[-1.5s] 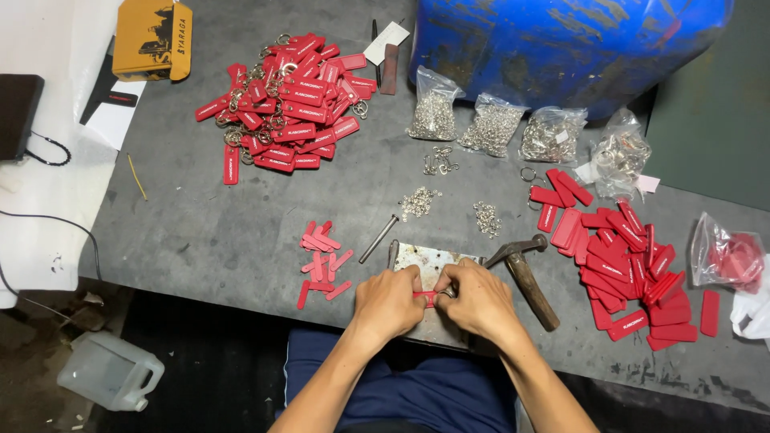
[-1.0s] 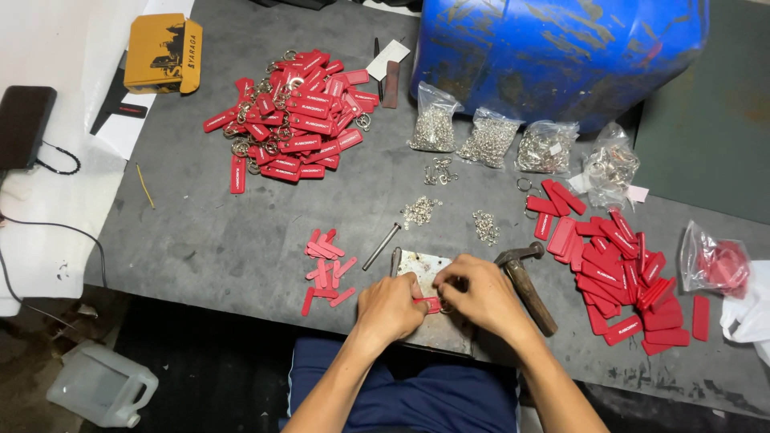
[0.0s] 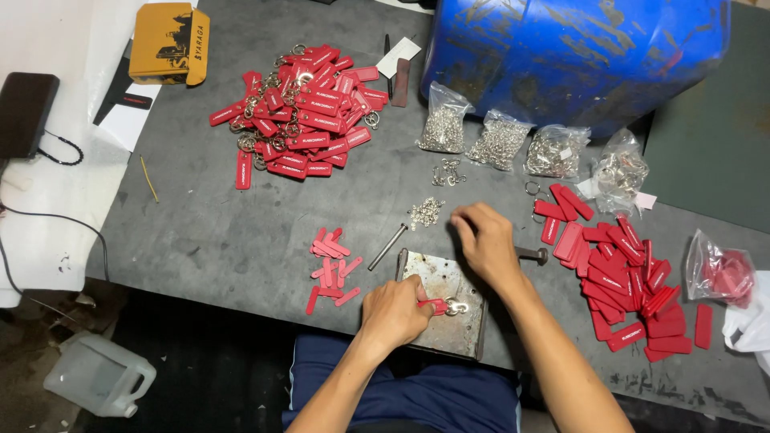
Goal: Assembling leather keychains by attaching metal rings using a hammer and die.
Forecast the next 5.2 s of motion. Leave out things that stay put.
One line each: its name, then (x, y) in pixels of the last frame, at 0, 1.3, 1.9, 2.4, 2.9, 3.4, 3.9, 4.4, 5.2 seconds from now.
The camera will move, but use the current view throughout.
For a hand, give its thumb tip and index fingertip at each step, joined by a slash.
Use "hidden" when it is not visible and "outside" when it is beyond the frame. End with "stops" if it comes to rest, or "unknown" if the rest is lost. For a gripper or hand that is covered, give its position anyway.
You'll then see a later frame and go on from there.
red leather keychain with metal rings: (433, 307) (421, 309) (427, 309) (435, 322) (444, 313) (444, 309) (444, 311) (444, 313) (436, 307)
left hand: (428, 306)/(418, 301) (424, 309)/(419, 301) (423, 309)/(420, 306) (425, 317)/(428, 312) (434, 311)/(438, 296) (438, 310)/(435, 299) (439, 310)/(436, 303) (439, 310)/(434, 303) (390, 262)/(392, 249)
right hand: (453, 221)/(452, 222) (439, 308)/(441, 311) (445, 304)/(449, 302) (451, 320)/(448, 313) (446, 318)/(449, 300) (443, 312)/(449, 304) (448, 310)/(447, 300) (446, 310)/(446, 298) (441, 308)/(445, 296)

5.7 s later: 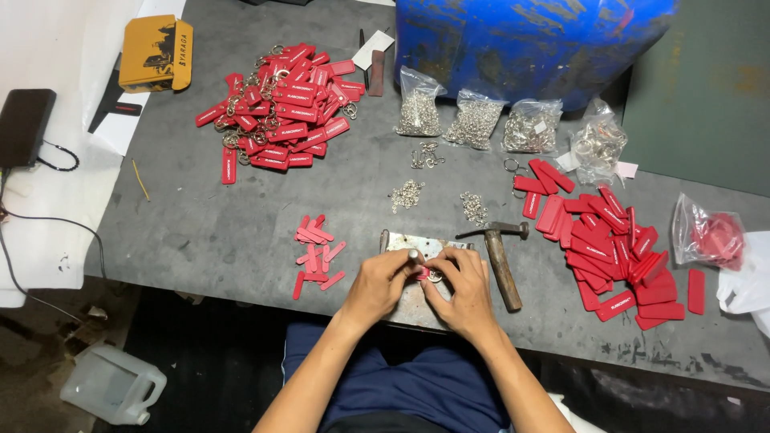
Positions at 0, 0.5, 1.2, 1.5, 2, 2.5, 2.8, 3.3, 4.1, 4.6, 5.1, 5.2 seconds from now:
red leather keychain with metal rings: (422, 274) (418, 277) (418, 277) (418, 277) (418, 277) (418, 277) (420, 276) (434, 301) (426, 301) (428, 305) (429, 317) (426, 315)
metal rod punch die: (415, 259) (421, 262) (426, 267) (429, 261) (424, 257) (368, 217) (362, 226) stops
wooden-handled hammer: (500, 261) (500, 261) (547, 361) (526, 321) (522, 267) (517, 248) (522, 255) stops
left hand: (417, 265)/(424, 262) (415, 266)/(428, 263) (401, 271)/(421, 266) (401, 270)/(422, 266) (416, 263)/(412, 267) (391, 243)/(386, 225) (422, 277)/(413, 278) (439, 299)/(445, 303) (429, 301)/(437, 298) (430, 307)/(436, 305) (435, 314)/(443, 318) (432, 313)/(439, 318)
right hand: (423, 280)/(427, 268) (472, 272)/(485, 247) (484, 340)/(525, 363) (496, 358)/(510, 347) (502, 295)/(510, 301) (487, 276)/(498, 258) (438, 282)/(437, 275) (453, 288)/(448, 280) (458, 290)/(451, 280) (451, 301)/(445, 293) (456, 305)/(447, 304) (452, 308)/(443, 306)

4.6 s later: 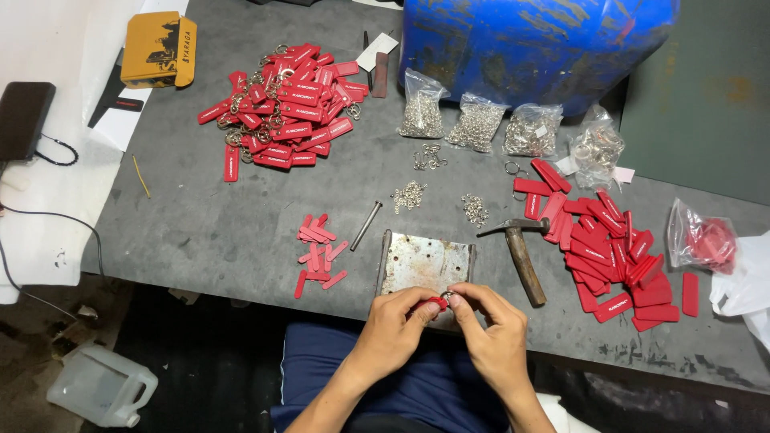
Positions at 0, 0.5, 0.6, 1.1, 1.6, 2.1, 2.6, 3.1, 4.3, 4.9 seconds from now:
red leather keychain with metal rings: (436, 303) (436, 315) (434, 313) (430, 308) (432, 309) (430, 307) (431, 310) (425, 280) (349, 205) (302, 88)
left hand: (435, 306)/(441, 304) (440, 312)/(448, 317) (437, 312)/(444, 317) (432, 307)/(434, 305) (436, 308)/(442, 308) (437, 305)/(443, 308) (438, 308)/(445, 310) (422, 283)/(427, 283) (308, 201)/(313, 208) (287, 204)/(294, 193)
right hand: (456, 300)/(450, 292) (461, 304)/(451, 303) (457, 307)/(448, 305) (453, 309)/(447, 300) (459, 307)/(454, 297) (460, 299)/(451, 291) (456, 299)/(453, 304) (443, 292)/(438, 277) (356, 192)/(353, 191) (372, 195)/(372, 184)

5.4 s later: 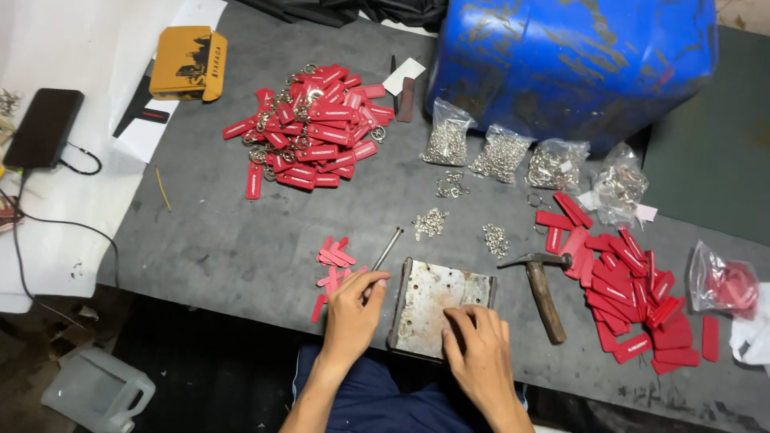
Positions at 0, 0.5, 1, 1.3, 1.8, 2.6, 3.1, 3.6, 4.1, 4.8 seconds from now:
red leather tag with white lettering: hidden hidden hidden hidden (574, 292) (447, 315) stops
small red leather strip: hidden hidden hidden hidden hidden hidden (396, 296) (443, 337) (446, 341) (432, 344)
left hand: (381, 284)/(390, 278) (445, 309)/(453, 304) (446, 308)/(455, 305) (448, 307)/(455, 303) (450, 306)/(457, 300) (360, 285)/(360, 271) (388, 303)/(390, 301) (436, 337)/(439, 337) (449, 340)/(452, 339) (434, 341)/(438, 341)
right hand: (446, 329)/(447, 313) (450, 330)/(451, 316) (552, 318)/(552, 309) (611, 297)/(618, 270) (582, 304)/(573, 303) (451, 337)/(451, 323) (439, 333)/(435, 321) (451, 338)/(446, 339) (461, 342)/(459, 342) (455, 356)/(456, 369)

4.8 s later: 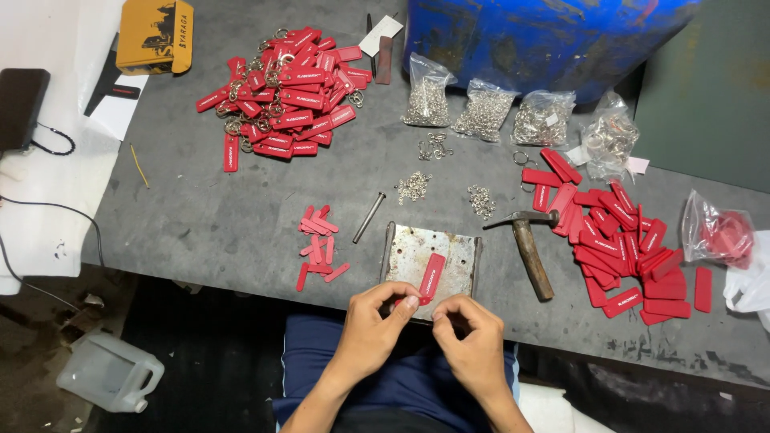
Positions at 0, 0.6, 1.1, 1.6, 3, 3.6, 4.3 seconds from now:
red leather tag with white lettering: (432, 275) (434, 274) (441, 281) (432, 284) (429, 287) (407, 267) (409, 268)
small red leather strip: (414, 302) (475, 309) (471, 284) (458, 283) (458, 280) (434, 255) (433, 255)
left hand: (416, 299)/(420, 299) (434, 280)/(429, 270) (440, 285)/(438, 282) (435, 283)/(444, 286) (432, 286)/(442, 286) (414, 266)/(423, 261) (414, 263)/(420, 260)
right hand: (438, 313)/(439, 325) (482, 302)/(473, 302) (477, 286)/(468, 283) (449, 284)/(446, 272) (451, 281)/(449, 259) (467, 261)/(465, 254) (472, 189)/(478, 185)

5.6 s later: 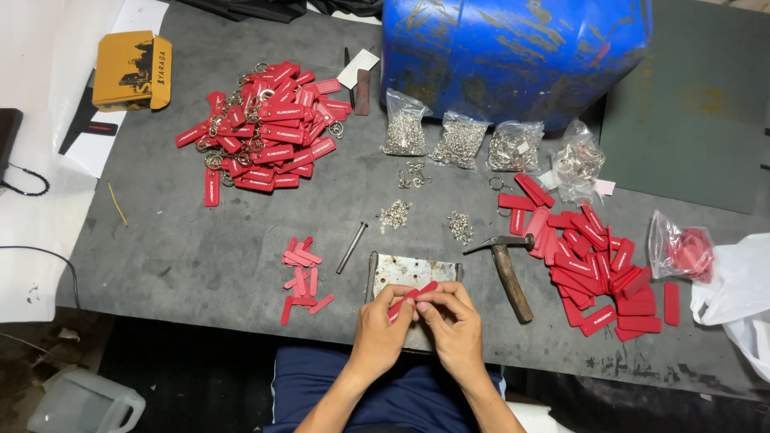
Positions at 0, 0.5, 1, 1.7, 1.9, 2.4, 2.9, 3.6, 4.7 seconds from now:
red leather tag with white lettering: (402, 304) (410, 303) (406, 305) (410, 317) (410, 320) (401, 319) (397, 322) (387, 305) (388, 313)
small red leather strip: (426, 290) (430, 295) (433, 291) (436, 309) (437, 313) (426, 310) (420, 313) (403, 289) (412, 301)
left hand: (410, 299)/(416, 298) (408, 306)/(416, 301) (404, 302)/(412, 288) (425, 312)/(428, 309) (429, 315)/(430, 314) (420, 312)/(424, 310) (417, 314)/(421, 312) (385, 302)/(399, 291) (396, 309)/(403, 317)
right hand: (420, 304)/(417, 299) (419, 304)/(437, 280) (428, 296)/(428, 287) (444, 308)/(435, 311) (444, 311)/(440, 315) (432, 308)/(428, 311) (421, 319)/(423, 315) (429, 333)/(413, 312) (421, 298)/(415, 305)

